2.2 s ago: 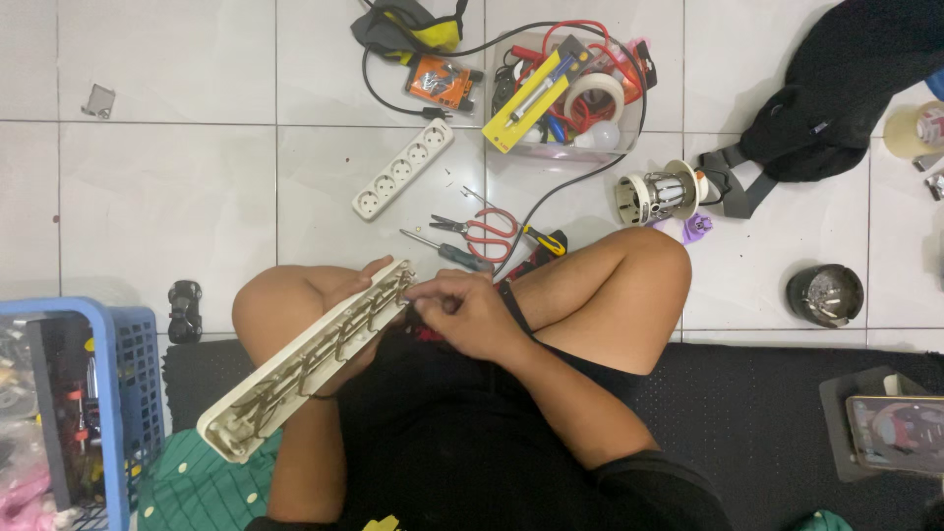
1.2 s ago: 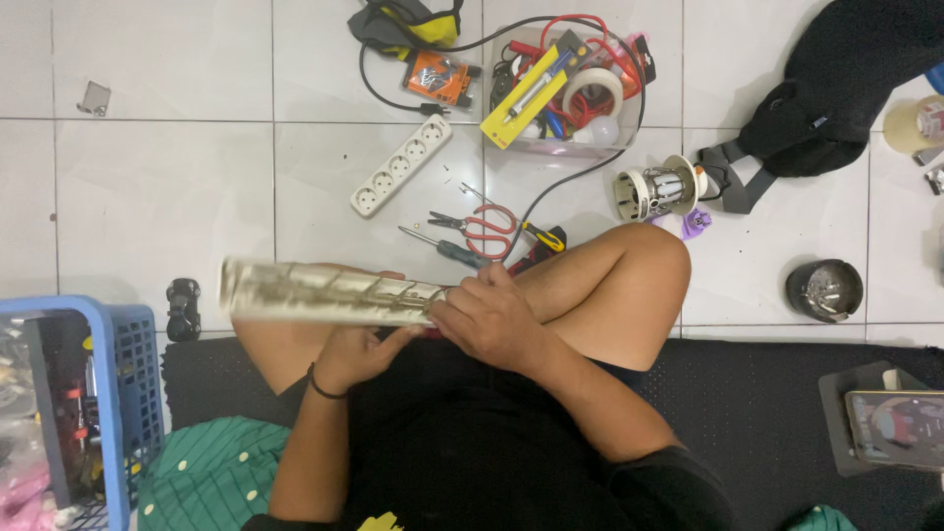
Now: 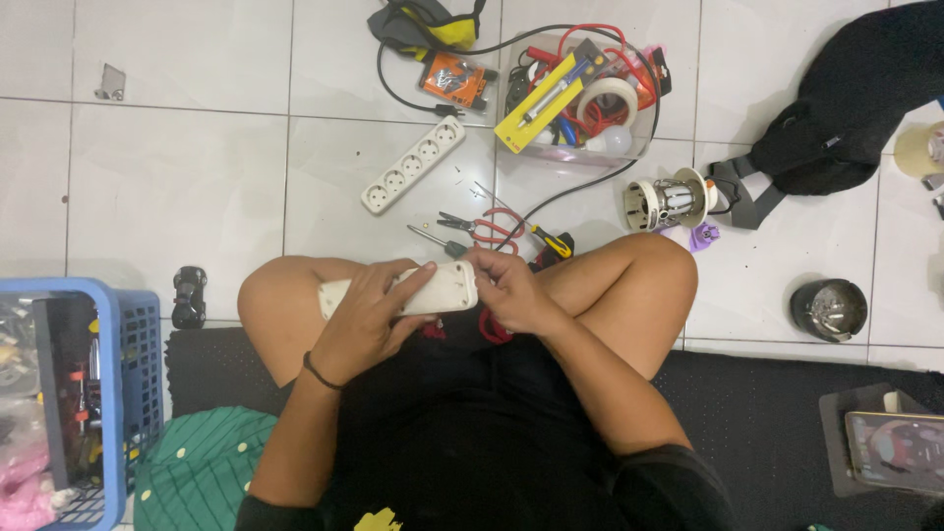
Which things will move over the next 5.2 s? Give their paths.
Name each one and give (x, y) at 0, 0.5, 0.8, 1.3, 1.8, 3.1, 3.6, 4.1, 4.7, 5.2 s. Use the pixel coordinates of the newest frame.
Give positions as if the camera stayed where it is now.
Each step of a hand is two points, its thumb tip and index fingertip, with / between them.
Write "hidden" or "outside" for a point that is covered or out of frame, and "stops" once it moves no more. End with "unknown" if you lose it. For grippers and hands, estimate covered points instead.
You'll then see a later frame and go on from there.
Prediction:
opened white power strip base: (401, 292) (398, 296) (378, 333) (325, 307) (333, 267) (328, 273) (329, 272) (324, 273) (325, 272) (334, 278)
left hand: (428, 321)/(431, 264) (411, 311)/(391, 245) (393, 295)/(412, 266) (316, 311)/(371, 246) (390, 301)/(371, 263) (391, 303)/(367, 255) (414, 313)/(363, 253) (412, 314)/(360, 253) (413, 303)/(368, 259) (413, 303)/(371, 261)
right hand: (470, 275)/(453, 275) (446, 264)/(446, 265) (436, 270)/(439, 265) (432, 292)/(436, 286) (434, 315)/(421, 301) (451, 315)/(447, 299) (451, 316)/(455, 300) (449, 317)/(452, 306) (442, 316)/(440, 302) (437, 312)/(449, 288)

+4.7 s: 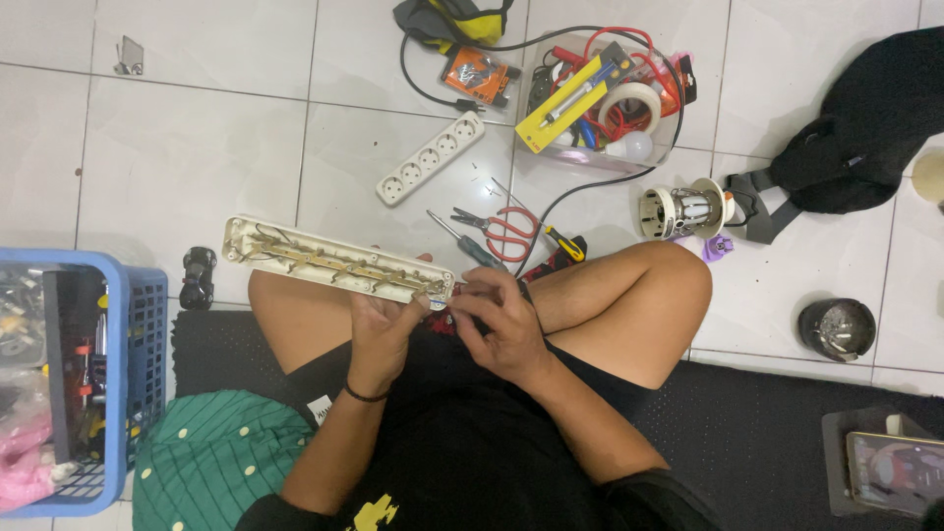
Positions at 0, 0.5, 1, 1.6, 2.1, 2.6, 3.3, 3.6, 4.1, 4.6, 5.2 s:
opened white power strip base: (339, 261) (347, 267) (346, 271) (347, 269) (343, 267) (340, 254) (343, 258) (338, 257) (343, 242) (334, 243) (336, 239)
left hand: (424, 298)/(382, 251) (424, 298)/(384, 253) (426, 305)/(383, 255) (431, 310)/(387, 257) (429, 309)/(387, 259) (424, 296)/(392, 254) (427, 298)/(386, 253) (428, 301)/(390, 257) (423, 314)/(406, 251) stops
right hand: (454, 312)/(454, 298) (449, 308)/(463, 285) (446, 318)/(440, 295) (458, 329)/(482, 294) (459, 315)/(476, 294) (465, 312)/(466, 295) (461, 307)/(460, 295) (459, 309)/(457, 297) stops

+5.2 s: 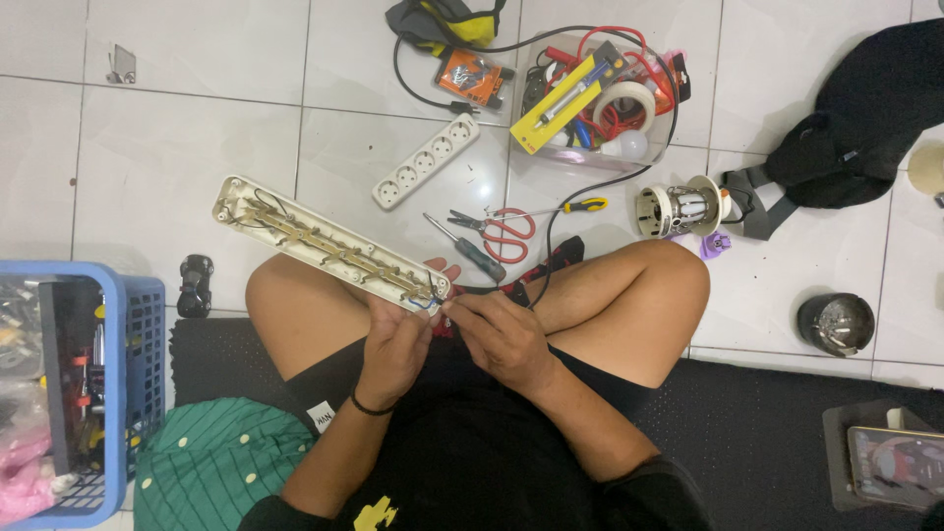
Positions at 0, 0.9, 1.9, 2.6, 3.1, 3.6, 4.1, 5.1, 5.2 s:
opened white power strip base: (332, 245) (326, 246) (358, 208) (383, 210) (382, 214) (394, 219) (415, 222) (395, 218) (395, 218)
left hand: (426, 315)/(398, 257) (415, 308)/(387, 261) (430, 308)/(419, 268) (435, 310)/(428, 271) (438, 312)/(431, 276) (436, 323)/(434, 279) (440, 324)/(449, 287) (423, 314)/(431, 283) (424, 317)/(429, 284)
right hand: (460, 319)/(449, 302) (454, 323)/(435, 304) (445, 323)/(462, 315) (451, 307)/(446, 292) stops

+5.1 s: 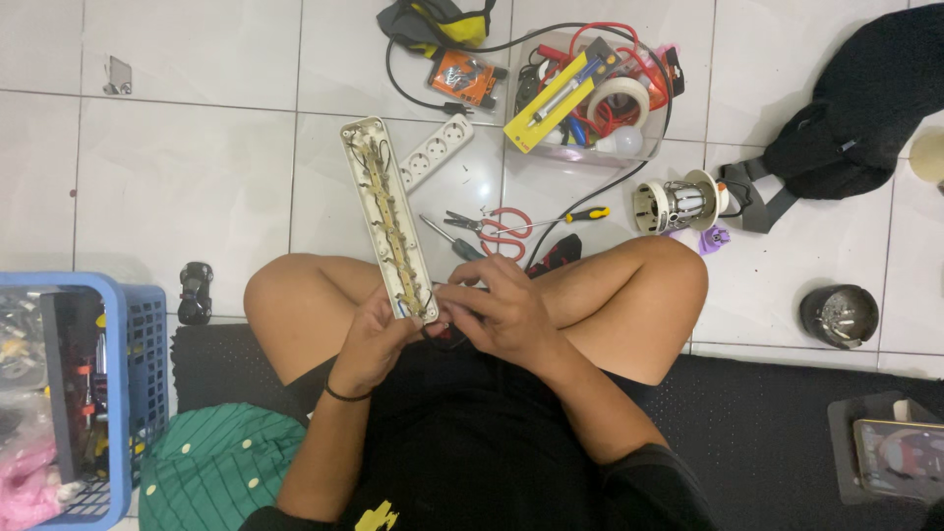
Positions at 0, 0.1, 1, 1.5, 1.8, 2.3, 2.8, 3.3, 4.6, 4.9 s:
opened white power strip base: (389, 221) (390, 221) (381, 224) (377, 219) (376, 221) (381, 220) (388, 217) (385, 219) (302, 258) (276, 298)
left hand: (421, 316)/(428, 285) (422, 319)/(427, 286) (426, 317)/(418, 273) (424, 313)/(417, 272) (420, 314)/(412, 273) (426, 318)/(417, 271) (430, 318)/(422, 270) (429, 316)/(421, 269) (420, 303)/(396, 275) (412, 296)/(403, 271)
right hand: (452, 306)/(443, 290) (448, 306)/(436, 290) (438, 302)/(429, 285) (435, 296)/(427, 280) (434, 301)/(433, 292) (428, 295)/(433, 287) (433, 293)/(436, 284) (441, 298)/(438, 275) (423, 287)/(424, 274) (407, 294)/(420, 289)

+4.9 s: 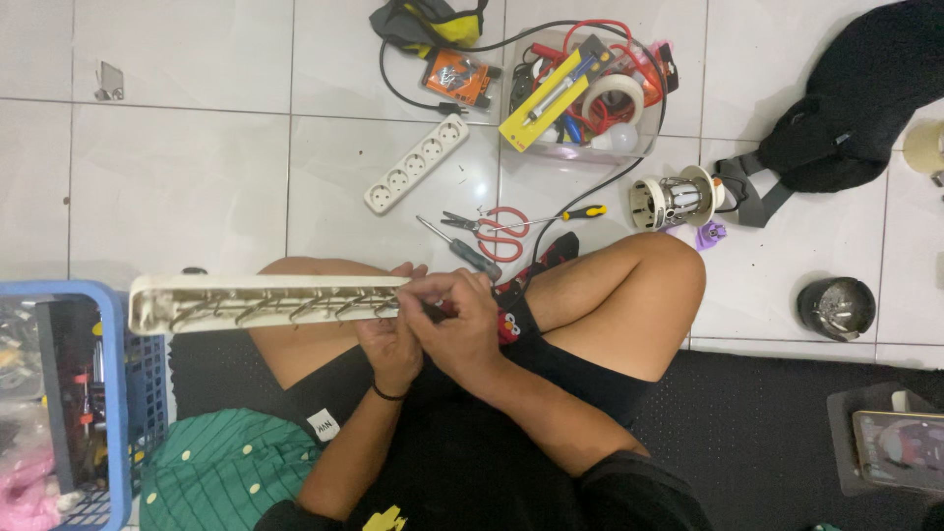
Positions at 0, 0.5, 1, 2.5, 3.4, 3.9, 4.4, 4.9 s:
opened white power strip base: (273, 302) (265, 325) (264, 338) (272, 330) (280, 325) (275, 332) (270, 320) (274, 310)
left hand: (410, 298)/(400, 272) (413, 313)/(383, 279) (412, 311)/(393, 277) (424, 313)/(394, 270) (422, 311)/(395, 273) (424, 317)/(395, 273) (408, 306)/(383, 271) (418, 308)/(391, 269)
right hand: (405, 296)/(418, 290) (390, 306)/(415, 309) (388, 306)/(408, 316) (389, 307)/(389, 287) (391, 302)/(398, 301) (389, 308)/(389, 293) (389, 302)/(393, 289) (393, 291)/(397, 284)

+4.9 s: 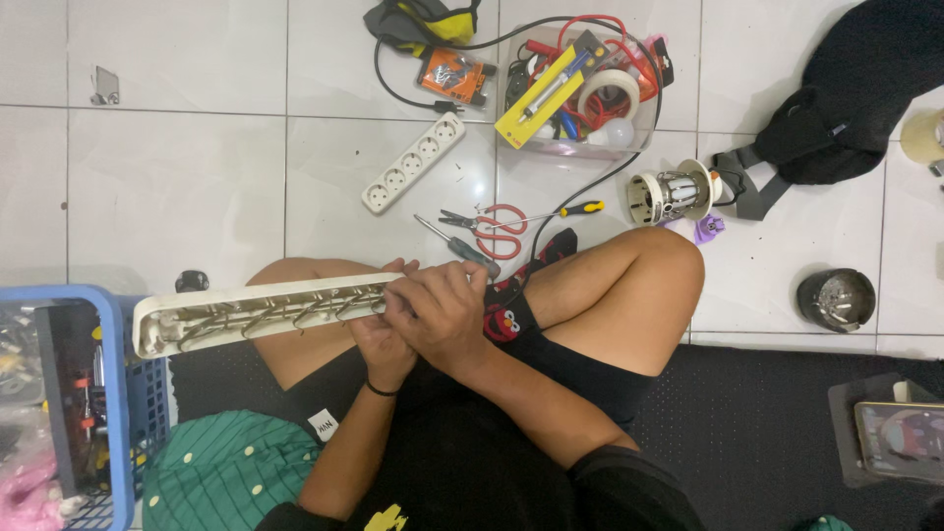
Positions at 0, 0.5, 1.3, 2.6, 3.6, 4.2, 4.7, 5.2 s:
opened white power strip base: (273, 311) (272, 326) (269, 337) (284, 218) (253, 248) (259, 249) (260, 240) (290, 200)
yellow and black screwdriver: (559, 212) (559, 212) (559, 212) (563, 211) (475, 286) (468, 286) (473, 269) (476, 222)
left hand: (417, 307)/(390, 269) (401, 302)/(384, 263) (406, 307)/(380, 271) (380, 276)/(362, 247) (367, 236)/(350, 216) (372, 239)/(357, 218) (375, 240)/(358, 217) (382, 247)/(357, 217)
right hand: (392, 291)/(396, 283) (382, 295)/(387, 283) (382, 301)/(385, 290) (506, 212)/(519, 194) (405, 276)/(373, 239) (387, 277)/(369, 238) (390, 266)/(369, 228) (399, 243)/(386, 213)

